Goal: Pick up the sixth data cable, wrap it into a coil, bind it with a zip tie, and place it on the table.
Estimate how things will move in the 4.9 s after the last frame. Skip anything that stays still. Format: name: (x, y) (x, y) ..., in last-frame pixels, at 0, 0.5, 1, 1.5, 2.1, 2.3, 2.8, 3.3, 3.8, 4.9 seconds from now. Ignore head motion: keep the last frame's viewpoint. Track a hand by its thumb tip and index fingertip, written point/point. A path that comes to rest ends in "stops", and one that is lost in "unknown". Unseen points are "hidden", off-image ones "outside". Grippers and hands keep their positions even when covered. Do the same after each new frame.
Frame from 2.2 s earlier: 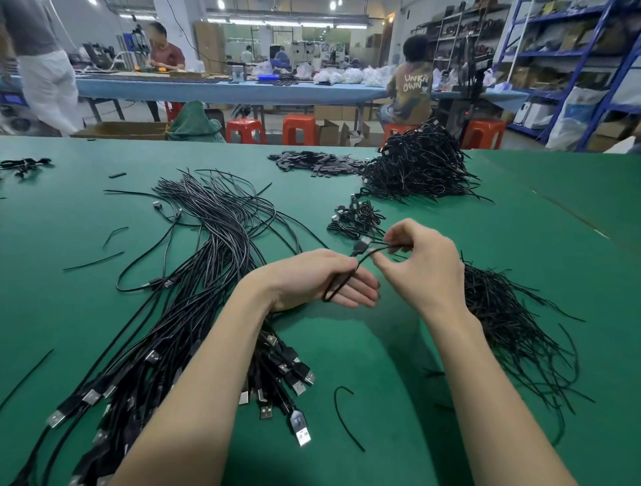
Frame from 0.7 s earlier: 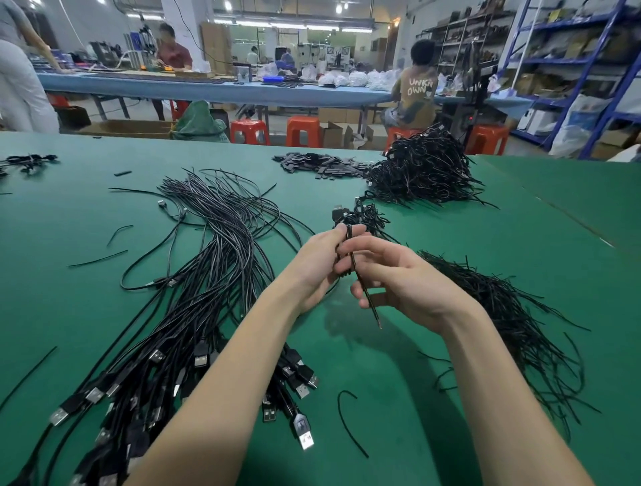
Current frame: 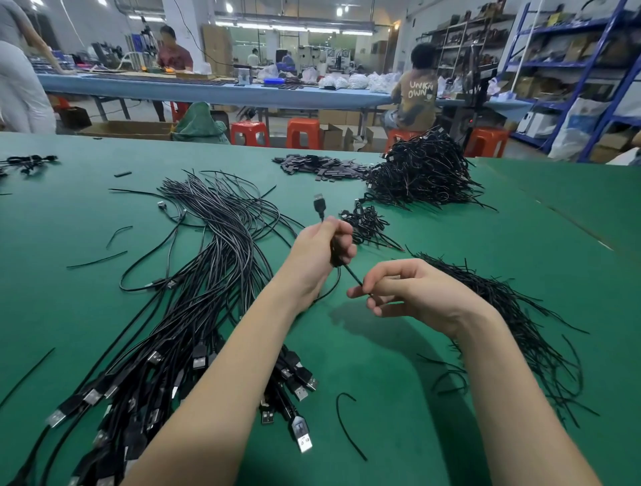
black USB data cable: (337, 253) (372, 253) (370, 241) (385, 252) (368, 246) (369, 245) (367, 249) (360, 247) (358, 256) (385, 274)
black twist tie: hidden hidden hidden hidden hidden (417, 308) (406, 258) (355, 254) (356, 262) (381, 273)
left hand: (333, 219)/(352, 234) (354, 223)/(363, 249) (363, 239)/(367, 254) (380, 253)/(379, 256) (361, 246)/(360, 258) (360, 246)/(361, 258) (357, 248)/(356, 259) (352, 250)/(350, 259) (350, 248)/(344, 261) (378, 265)/(367, 277)
right hand: (366, 293)/(366, 295) (376, 239)/(374, 233) (374, 239)/(372, 233) (380, 240)/(388, 257) (422, 303)/(425, 303) (418, 309)/(420, 306) (407, 259)/(406, 265) (365, 257)/(354, 253) (363, 262)/(352, 260) (385, 290)/(388, 261)

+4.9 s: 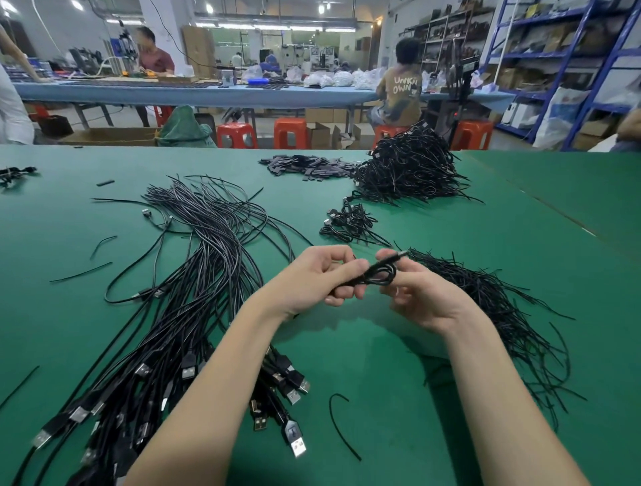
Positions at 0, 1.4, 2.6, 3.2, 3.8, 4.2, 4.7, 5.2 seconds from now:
black USB data cable: (373, 274) (346, 264) (350, 262) (349, 263) (352, 269) (345, 264) (337, 268) (339, 267)
black twist tie: (369, 273) (363, 257) (356, 247) (363, 246) (364, 253) (357, 246) (351, 253) (351, 251)
left hand: (365, 264)/(355, 277) (365, 261)/(357, 264) (356, 250)/(360, 249) (359, 251)/(348, 248) (361, 256)/(349, 254) (351, 249)/(343, 248) (346, 254)/(333, 253) (349, 254)/(337, 251)
right hand: (374, 290)/(376, 260) (365, 255)/(366, 252) (360, 248)/(359, 245) (374, 248)/(368, 236) (363, 253)/(363, 256) (361, 248)/(362, 238) (360, 267)/(357, 249) (351, 252)/(357, 257)

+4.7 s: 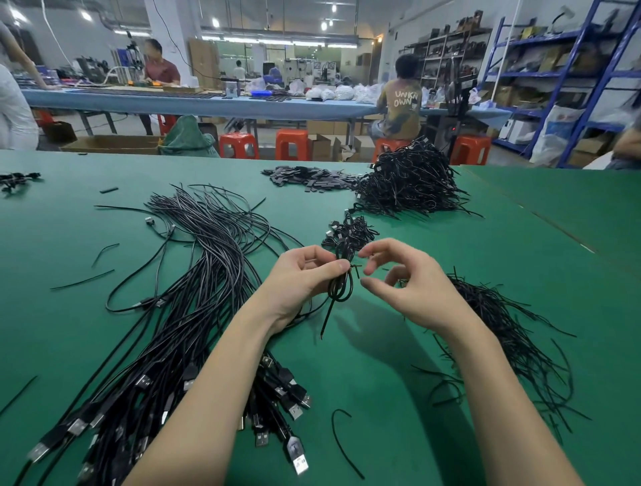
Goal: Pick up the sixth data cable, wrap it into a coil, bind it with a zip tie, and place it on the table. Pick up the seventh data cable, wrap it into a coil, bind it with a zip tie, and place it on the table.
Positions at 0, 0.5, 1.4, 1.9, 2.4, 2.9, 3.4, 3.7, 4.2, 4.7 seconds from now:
black USB data cable: (340, 281) (343, 280) (332, 286) (337, 271) (348, 235) hidden hidden hidden hidden hidden
black twist tie: (355, 266) (355, 264) (345, 272) (342, 261) hidden hidden hidden hidden hidden hidden
black USB data cable: hidden hidden hidden hidden hidden (327, 298) (341, 297) (373, 307) (338, 292) (356, 304)
left hand: (350, 267)/(337, 265) (353, 266)/(341, 264) (343, 270)/(332, 269) (340, 255)/(333, 256) (350, 223)/(345, 222) (333, 253)/(338, 260) (317, 271)/(307, 301) (318, 256)/(310, 294) (311, 224)/(325, 239) (340, 229)/(341, 248)
right hand: (363, 280)/(361, 262) (355, 264)/(361, 270) (351, 276)/(350, 282) (373, 268)/(359, 286) (355, 283)/(345, 310) (344, 294)/(343, 295) (352, 300)/(359, 307) (378, 253)/(378, 265) (335, 312)/(339, 320) (360, 295)/(362, 293)

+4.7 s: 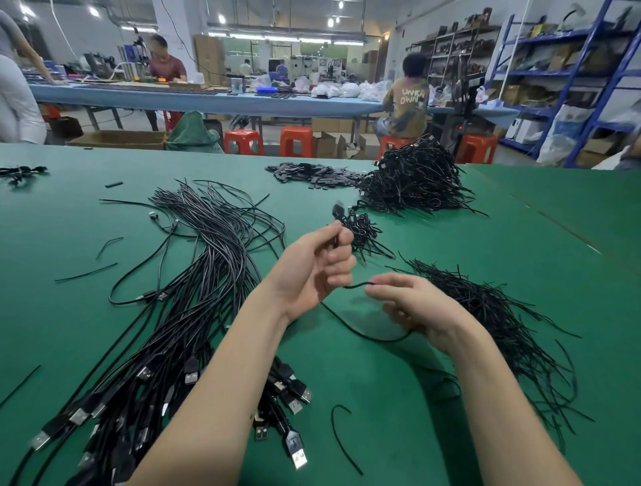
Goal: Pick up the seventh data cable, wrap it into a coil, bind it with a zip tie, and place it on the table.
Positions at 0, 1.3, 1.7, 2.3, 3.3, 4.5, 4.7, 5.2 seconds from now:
black USB data cable: (359, 301) (333, 263) (345, 276) (326, 248) (331, 254) (363, 247) (359, 247) (379, 258)
left hand: (343, 225)/(344, 244) (339, 229)/(370, 246) (357, 258)/(374, 276) (319, 218)/(354, 221) (324, 233)/(353, 235) (355, 243)/(364, 249) (356, 251)/(356, 259) (375, 266)/(377, 269)
right hand: (362, 292)/(364, 290) (364, 277)/(377, 268) (374, 252)/(387, 245) (337, 293)/(343, 324) (343, 292)/(332, 292) (369, 251)/(368, 244) (363, 249)/(364, 245) (372, 251)/(376, 250)

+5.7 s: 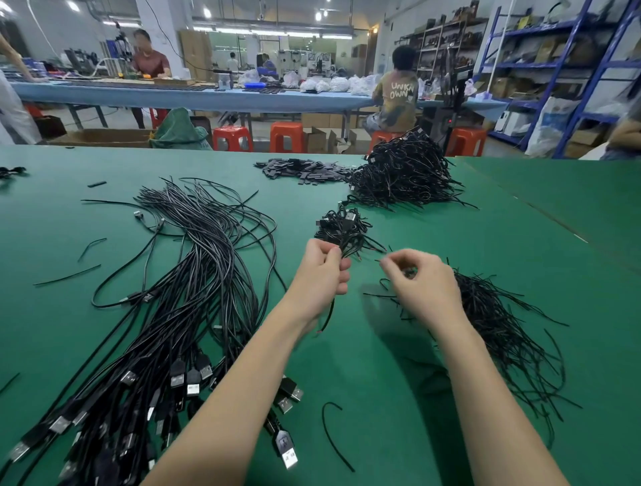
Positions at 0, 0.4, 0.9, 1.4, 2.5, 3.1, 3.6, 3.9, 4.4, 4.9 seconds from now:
black USB data cable: (340, 248) (335, 247) (347, 243) (344, 241) (379, 312) (346, 271) (346, 261) (352, 253) (352, 243) (337, 247)
black twist tie: hidden (371, 285) (347, 251) (346, 253) (373, 297) (351, 263) (356, 253) (356, 244) (358, 240) (342, 241)
left hand: (335, 249)/(336, 252) (326, 246)/(327, 248) (338, 245)/(339, 251) (334, 235)/(330, 249) (372, 308)/(363, 313) (348, 269)/(350, 264) (355, 260)/(352, 253) (350, 240)/(355, 247) (354, 244)/(348, 223) (340, 240)/(337, 234)
right hand: (382, 257)/(380, 265) (380, 285)/(381, 291) (349, 250)/(347, 254) (349, 259)/(348, 254) (375, 300)/(371, 280) (357, 264)/(355, 261) (356, 250)/(359, 253) (360, 244)/(363, 247) (359, 238)/(364, 235) (365, 251)/(352, 232)

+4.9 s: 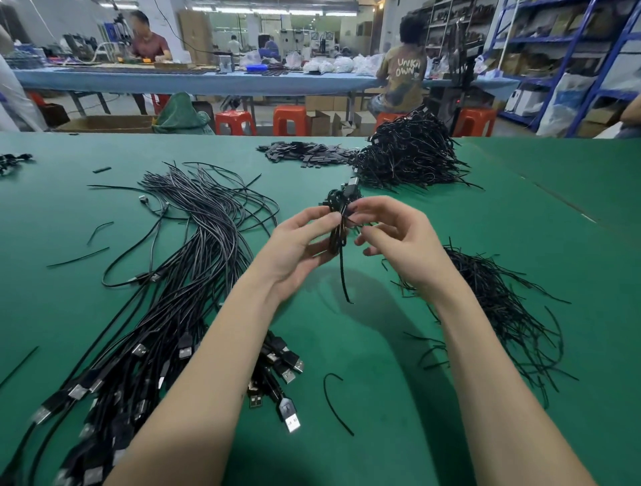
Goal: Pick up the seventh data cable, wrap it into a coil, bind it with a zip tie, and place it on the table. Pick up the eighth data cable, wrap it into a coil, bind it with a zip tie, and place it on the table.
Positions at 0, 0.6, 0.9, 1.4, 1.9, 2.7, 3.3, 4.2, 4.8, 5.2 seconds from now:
black USB data cable: (339, 226) (320, 256) (332, 244) (327, 238) (319, 248) (330, 242) (322, 244) (314, 212) (335, 214) hidden
black twist tie: (344, 220) (332, 244) (339, 233) (336, 228) (333, 235) (342, 232) (338, 236) (316, 209) hidden hidden
left hand: (341, 219)/(338, 213) (330, 244)/(335, 247) (336, 238)/(332, 232) (331, 231)/(325, 229) (329, 235)/(328, 239) (337, 232)/(328, 230) (330, 232)/(324, 230) (308, 205)/(303, 209) (333, 208)/(326, 210) (327, 248)/(332, 262)
right hand: (367, 230)/(353, 211) (337, 247)/(334, 239) (341, 231)/(347, 234) (343, 242)/(340, 218) (344, 238)/(337, 234) (347, 234)/(346, 244) (344, 241)/(344, 237) (342, 251)/(335, 276) (341, 255)/(335, 277) (333, 260)/(335, 282)

